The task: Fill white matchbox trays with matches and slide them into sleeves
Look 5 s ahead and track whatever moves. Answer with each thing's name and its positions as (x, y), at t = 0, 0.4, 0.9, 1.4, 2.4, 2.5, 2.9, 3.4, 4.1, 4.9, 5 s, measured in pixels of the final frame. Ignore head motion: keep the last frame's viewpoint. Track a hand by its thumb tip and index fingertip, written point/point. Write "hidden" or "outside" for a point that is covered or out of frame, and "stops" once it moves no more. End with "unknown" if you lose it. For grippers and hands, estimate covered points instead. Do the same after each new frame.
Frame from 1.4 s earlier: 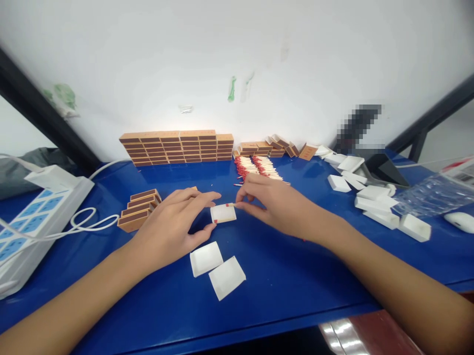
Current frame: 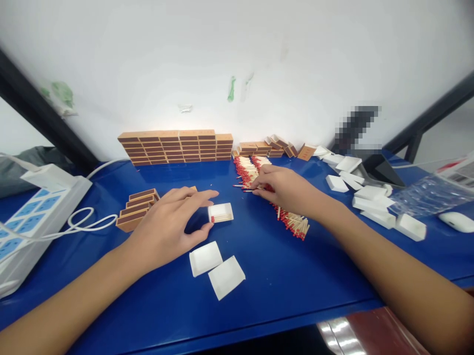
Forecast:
red-tipped match: (250, 190) (250, 191) (251, 191) (249, 192) (227, 214) (224, 214) hidden hidden hidden hidden hidden
red-tipped match: hidden hidden hidden hidden hidden hidden hidden (254, 190) (226, 212) hidden hidden
right hand: (257, 190)/(250, 191) (258, 189)/(257, 193) (261, 189)/(263, 193) (252, 192)/(255, 195) (228, 209)/(230, 211) (227, 208)/(230, 211) (237, 199)/(237, 201) (263, 189)/(261, 193) (238, 207)/(237, 209) (252, 188)/(251, 190) (255, 187)/(255, 189)

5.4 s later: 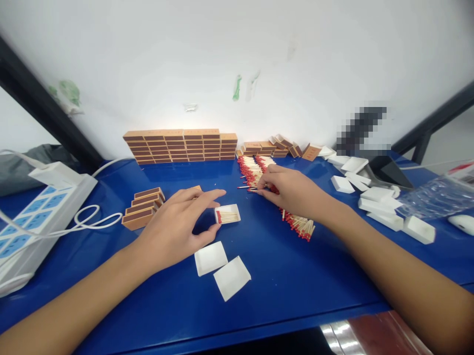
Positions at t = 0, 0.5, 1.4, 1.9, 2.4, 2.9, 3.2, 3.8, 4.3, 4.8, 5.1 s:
red-tipped match: (256, 190) (259, 194) (230, 212) hidden hidden hidden hidden hidden hidden hidden hidden
red-tipped match: hidden hidden hidden (256, 193) (256, 193) (256, 193) (256, 193) (255, 196) (231, 212) hidden hidden
right hand: (261, 189)/(260, 193) (268, 193)/(269, 196) (236, 208)/(238, 212) (261, 187)/(260, 190) (262, 191)/(265, 196) (268, 188)/(269, 192) (267, 189)/(270, 194) (260, 193)/(264, 198) (236, 212)/(239, 214) (246, 202)/(247, 206) (261, 185)/(258, 188)

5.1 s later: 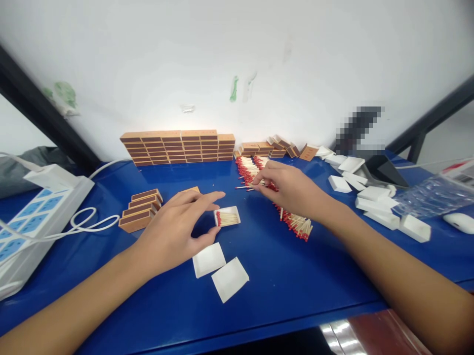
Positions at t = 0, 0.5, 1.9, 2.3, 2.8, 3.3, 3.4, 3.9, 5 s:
red-tipped match: hidden (254, 191) (251, 195) (227, 213) hidden hidden hidden hidden hidden
red-tipped match: (242, 187) (242, 187) (242, 187) (242, 187) (242, 187) (242, 187) (242, 187) (244, 189) (227, 214)
right hand: (259, 186)/(256, 189) (264, 189)/(263, 191) (253, 191)/(254, 196) (231, 212)/(233, 216) (262, 181)/(262, 186) (259, 187)/(260, 194) (260, 186)/(260, 192) (249, 190)/(249, 195) (229, 211)/(230, 214)

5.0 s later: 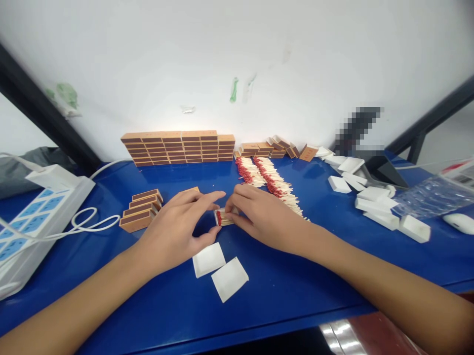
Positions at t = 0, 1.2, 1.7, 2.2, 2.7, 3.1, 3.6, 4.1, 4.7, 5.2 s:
red-tipped match: hidden (253, 190) (253, 190) (253, 190) (253, 190) (252, 192) (249, 194) (226, 212) hidden hidden
right hand: (229, 211)/(230, 214) (258, 188)/(255, 190) (258, 188)/(254, 191) (258, 189)/(252, 189) (262, 187)/(261, 191) (258, 190)/(258, 194) (254, 191)/(255, 196) (235, 210)/(234, 214) (256, 185)/(253, 189) (260, 189)/(260, 194)

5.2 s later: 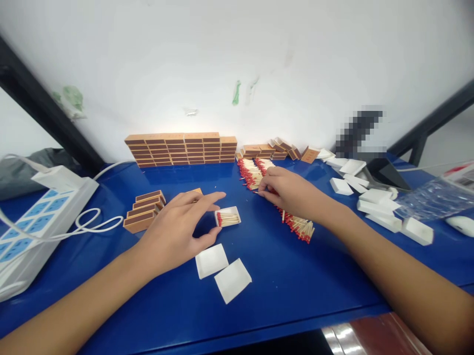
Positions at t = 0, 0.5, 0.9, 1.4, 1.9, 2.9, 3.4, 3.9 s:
red-tipped match: (258, 191) (256, 192) (257, 192) (256, 194) (233, 209) (230, 215) (230, 215) hidden
right hand: (262, 191)/(262, 196) (260, 188)/(257, 192) (260, 188)/(258, 192) (259, 190)/(260, 196) (241, 206)/(240, 209) (236, 216)/(238, 218) (236, 211)/(235, 214) (266, 189)/(264, 190)

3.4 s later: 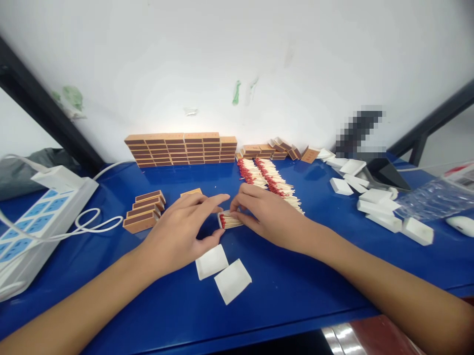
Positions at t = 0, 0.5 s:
right hand: (236, 211)/(235, 214) (266, 189)/(264, 190)

